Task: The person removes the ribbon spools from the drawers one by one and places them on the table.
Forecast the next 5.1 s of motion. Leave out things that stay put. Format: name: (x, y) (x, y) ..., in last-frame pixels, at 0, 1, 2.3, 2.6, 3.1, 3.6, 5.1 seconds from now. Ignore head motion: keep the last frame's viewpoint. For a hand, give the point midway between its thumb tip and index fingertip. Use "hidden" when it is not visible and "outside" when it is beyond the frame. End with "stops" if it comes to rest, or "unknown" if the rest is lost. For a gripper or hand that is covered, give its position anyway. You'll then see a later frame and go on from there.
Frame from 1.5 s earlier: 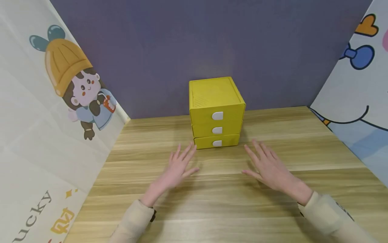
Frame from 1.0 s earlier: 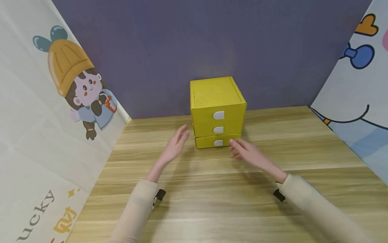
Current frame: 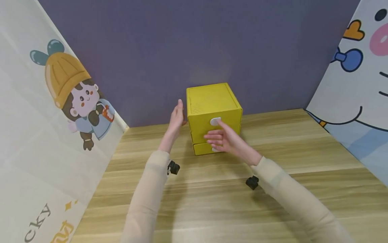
yellow drawer with white handle: (215, 122) (214, 121) (215, 125) (217, 129) (218, 134) (219, 136) (222, 148)
left hand: (182, 101) (189, 98) stops
right hand: (214, 126) (214, 121) (215, 125) (215, 129) (217, 134) (218, 137) (221, 149)

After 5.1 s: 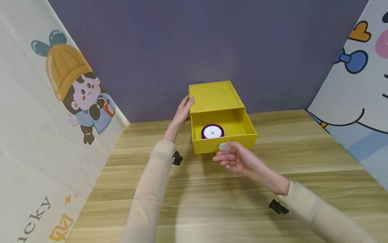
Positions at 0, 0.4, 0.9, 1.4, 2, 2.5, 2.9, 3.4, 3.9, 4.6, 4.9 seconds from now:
purple ribbon spool: (213, 133) (213, 133) (213, 133) (213, 133) (212, 134) (213, 132) (215, 127) (230, 113) (262, 114) (270, 144) (269, 151)
right hand: (224, 148) (224, 154) (223, 142) (214, 130) (209, 134) (211, 134) (214, 130) (229, 116) (260, 118) (269, 147) (268, 155)

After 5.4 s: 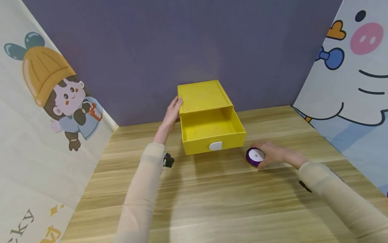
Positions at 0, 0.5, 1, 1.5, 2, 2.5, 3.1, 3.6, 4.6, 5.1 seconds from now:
yellow drawer with white handle: (215, 145) (215, 145) (215, 145) (215, 145) (215, 145) (215, 145) (214, 143) (212, 138) (211, 131) (209, 127)
purple ribbon spool: (256, 157) (254, 158) (255, 158) (245, 159) stops
right hand: (257, 160) (256, 160) (256, 161) (253, 158) (230, 163) (219, 151) (216, 147) (214, 142) (212, 134) (211, 130)

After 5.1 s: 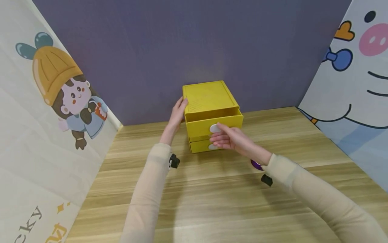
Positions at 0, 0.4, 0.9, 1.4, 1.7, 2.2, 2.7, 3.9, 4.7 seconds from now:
yellow drawer with white handle: (215, 128) (214, 124) (212, 122) stops
right hand: (216, 130) (215, 127) (213, 124) (213, 121) (212, 121) (215, 126) (215, 135) stops

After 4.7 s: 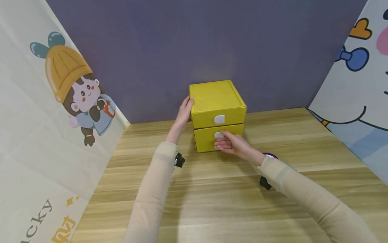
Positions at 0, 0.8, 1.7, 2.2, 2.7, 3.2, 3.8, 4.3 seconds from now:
yellow drawer with white handle: (219, 135) (220, 139) (222, 149) (223, 155) (225, 160) stops
right hand: (220, 136) (221, 141) (224, 152) (225, 159) (227, 165) (226, 176) (221, 145) (215, 146)

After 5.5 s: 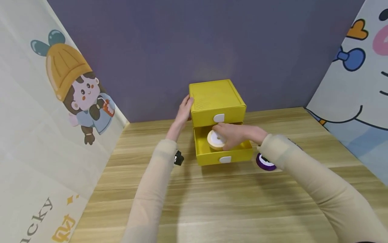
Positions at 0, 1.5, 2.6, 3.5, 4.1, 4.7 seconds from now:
cream ribbon spool: (217, 139) (275, 132) (292, 159) (292, 161) stops
right hand: (219, 139) (276, 134) (295, 161) (295, 163) (287, 157) (248, 177)

